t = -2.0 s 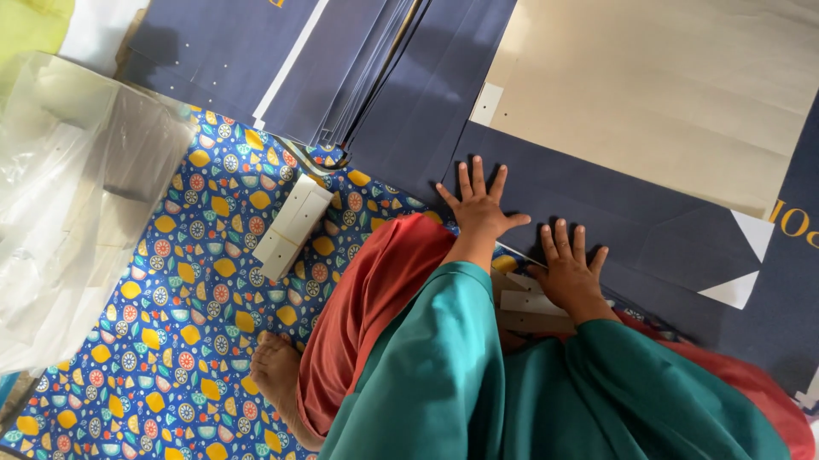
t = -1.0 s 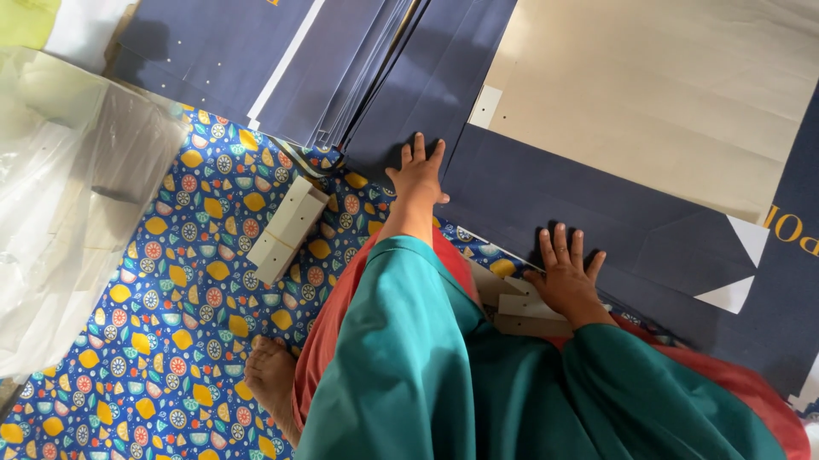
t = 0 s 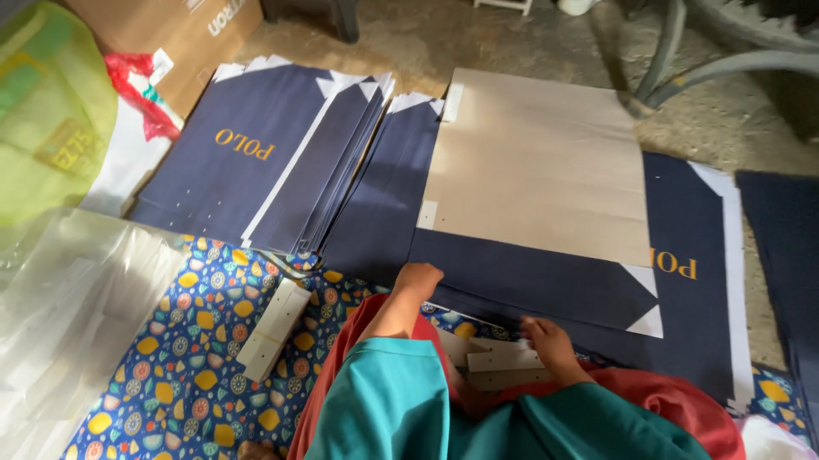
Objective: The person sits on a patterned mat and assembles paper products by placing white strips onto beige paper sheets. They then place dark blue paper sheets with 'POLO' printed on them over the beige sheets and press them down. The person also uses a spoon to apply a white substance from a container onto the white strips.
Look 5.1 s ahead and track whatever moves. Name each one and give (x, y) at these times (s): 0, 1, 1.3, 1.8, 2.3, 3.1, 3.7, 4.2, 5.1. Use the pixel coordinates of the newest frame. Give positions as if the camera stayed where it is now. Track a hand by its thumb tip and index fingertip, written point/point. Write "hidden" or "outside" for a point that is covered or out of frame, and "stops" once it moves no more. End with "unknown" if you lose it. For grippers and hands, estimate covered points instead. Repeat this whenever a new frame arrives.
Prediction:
folded navy POLO paper bag: (537, 198) (591, 208) (593, 194) (587, 195) (587, 215) (553, 224) (595, 250) (599, 238) (538, 229)
left hand: (427, 282)/(440, 280) (475, 285)/(474, 267) (450, 262)/(431, 250) (460, 243)/(444, 236) (479, 278)/(475, 280) (499, 318)/(502, 301) (478, 274)/(470, 251) (484, 190)/(453, 176) (416, 309)/(425, 292)
right hand: (523, 317)/(524, 319) (755, 300)/(776, 296) (563, 291)/(565, 275) (516, 284)/(521, 264) (507, 303)/(527, 291) (617, 311)/(622, 311) (665, 320)/(673, 329) (658, 325)/(664, 335) (645, 317)/(657, 305)

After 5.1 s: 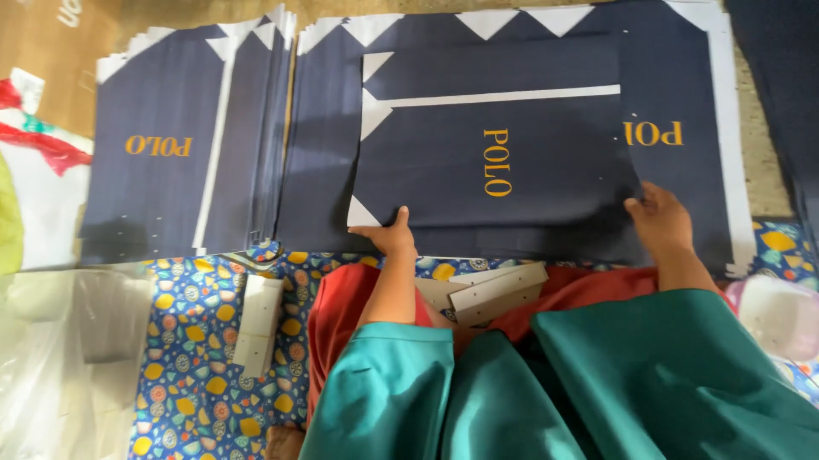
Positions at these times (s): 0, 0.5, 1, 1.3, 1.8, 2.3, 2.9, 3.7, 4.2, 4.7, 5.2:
left hand: (384, 264)/(393, 241) (416, 205)/(354, 227) (465, 230)/(474, 197) (459, 230)/(468, 203) (463, 229)/(472, 206) (475, 229)/(474, 207) (447, 216)/(431, 195) (458, 227)/(433, 199) (459, 227)/(432, 199) (456, 224)/(431, 196) (486, 229)/(460, 198)
right hand: (630, 202)/(643, 184) (534, 241)/(527, 201) (539, 229)/(537, 196) (537, 229)/(535, 199) (540, 229)/(537, 203) (532, 236)/(537, 205) (532, 236)/(538, 206) (538, 228)/(545, 203) (548, 222)/(564, 200) (545, 220)/(562, 197) (537, 224)/(562, 197)

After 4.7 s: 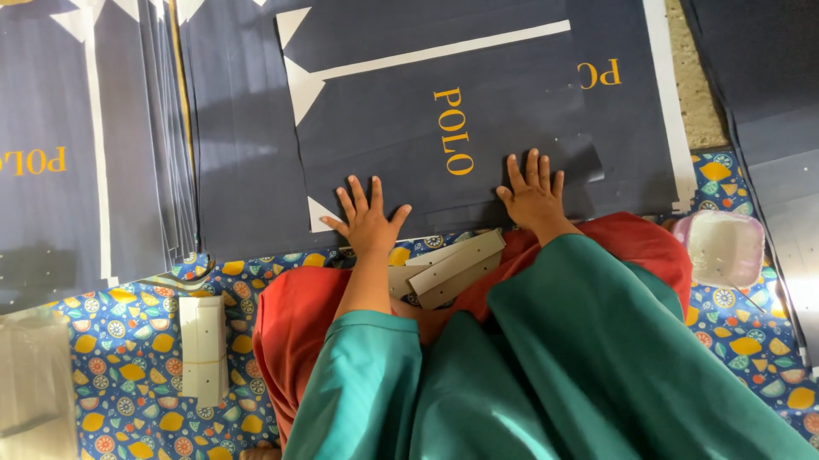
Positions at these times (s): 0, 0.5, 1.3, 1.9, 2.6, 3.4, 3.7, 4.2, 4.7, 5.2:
left hand: (406, 205)/(374, 178) (439, 205)/(406, 175) (440, 206)/(404, 175) (440, 208)/(405, 174) (403, 207)/(356, 181) (374, 221)/(324, 194) stops
right hand: (499, 185)/(512, 157) (490, 191)/(513, 157) (601, 181)/(653, 136) (509, 184)/(512, 152) (452, 199)/(458, 169) (421, 211)/(432, 172) (500, 194)/(524, 155) (589, 189)/(621, 148) (598, 182)/(619, 145) (540, 178)/(567, 145)

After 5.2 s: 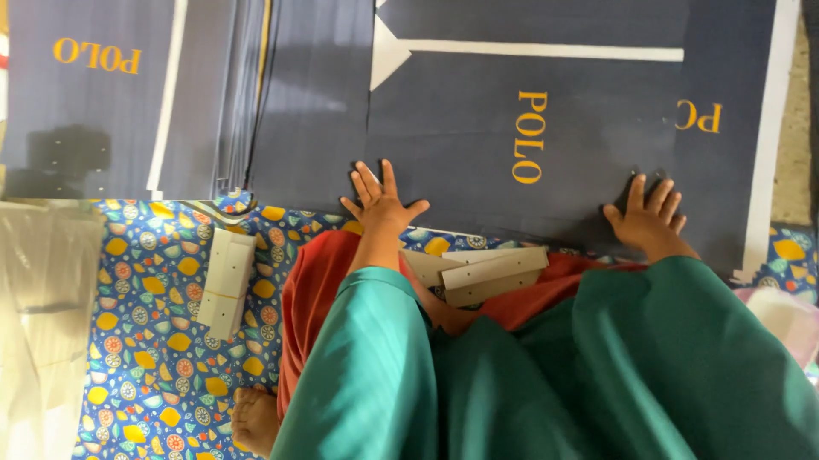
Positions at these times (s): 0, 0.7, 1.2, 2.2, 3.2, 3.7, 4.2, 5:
folded navy POLO paper bag: (525, 109) (525, 102) (527, 105) (511, 129) (393, 67) (422, 92) (431, 91) (155, 107)
left hand: (428, 203)/(381, 159) (422, 201)/(381, 165) (423, 202)/(380, 166) (425, 196)/(377, 172) (413, 225)/(365, 149) (360, 170)/(358, 167) (344, 172)/(342, 164) (256, 177)/(209, 159)
right hand: (606, 200)/(643, 174) (517, 227)/(518, 186) (501, 229)/(499, 202) (587, 222)/(583, 192) (460, 98)/(450, 57) (537, 181)/(553, 174) (538, 216)/(534, 182) (316, 155)/(324, 129)

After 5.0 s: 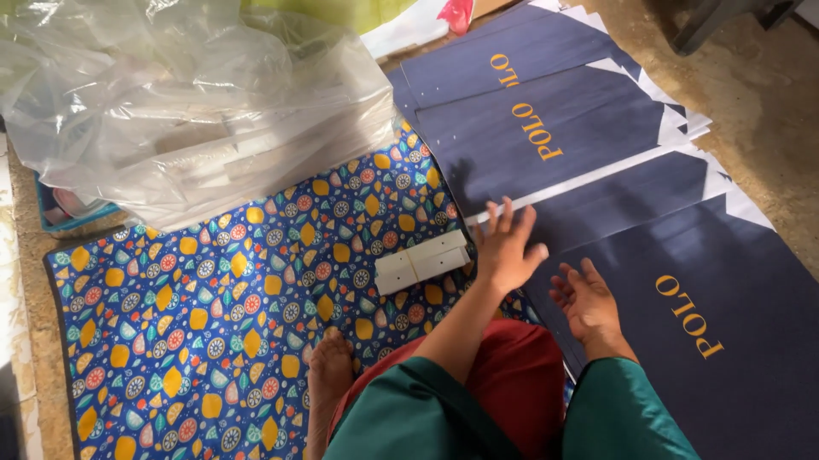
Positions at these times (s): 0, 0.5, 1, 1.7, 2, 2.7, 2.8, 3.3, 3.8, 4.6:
folded navy POLO paper bag: (557, 160) (554, 150) (529, 116) (528, 105) stops
navy POLO sheet with beige back: (723, 377) (723, 377) (723, 377) (723, 377) (723, 377) (723, 377) (723, 377) (723, 377) (742, 397) (746, 417)
left hand: (547, 249)/(532, 208) (505, 256)/(514, 229) (507, 220)/(503, 198) (630, 366)/(644, 335) (599, 422)/(640, 401) (612, 422)/(638, 396) (622, 425)/(638, 396) (610, 401)/(629, 402) (613, 399)/(624, 404) outside

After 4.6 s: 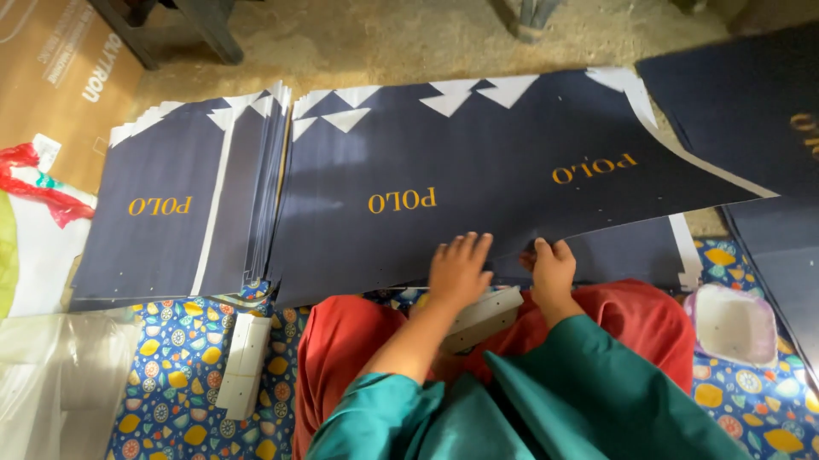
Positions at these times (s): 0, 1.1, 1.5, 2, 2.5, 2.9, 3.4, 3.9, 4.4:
navy POLO sheet with beige back: (484, 185) (423, 75) (468, 161) (459, 172) (462, 161) (476, 170) (488, 173) (477, 186) (478, 182)
left hand: (487, 273)/(489, 234) (398, 187)/(395, 189) (415, 256)/(411, 257) (417, 268)/(403, 268) (422, 266)/(410, 266) (364, 257)/(363, 255) (396, 238)/(384, 235) (429, 248)/(421, 231) (421, 245)/(420, 242)
right hand: (540, 241)/(551, 242) (499, 252)/(517, 218) (556, 245)/(543, 225) (551, 257)/(546, 242) (517, 286)/(514, 254) (527, 274)/(534, 257) (470, 251)/(470, 241) (437, 233)/(425, 240) (435, 240)/(425, 247)

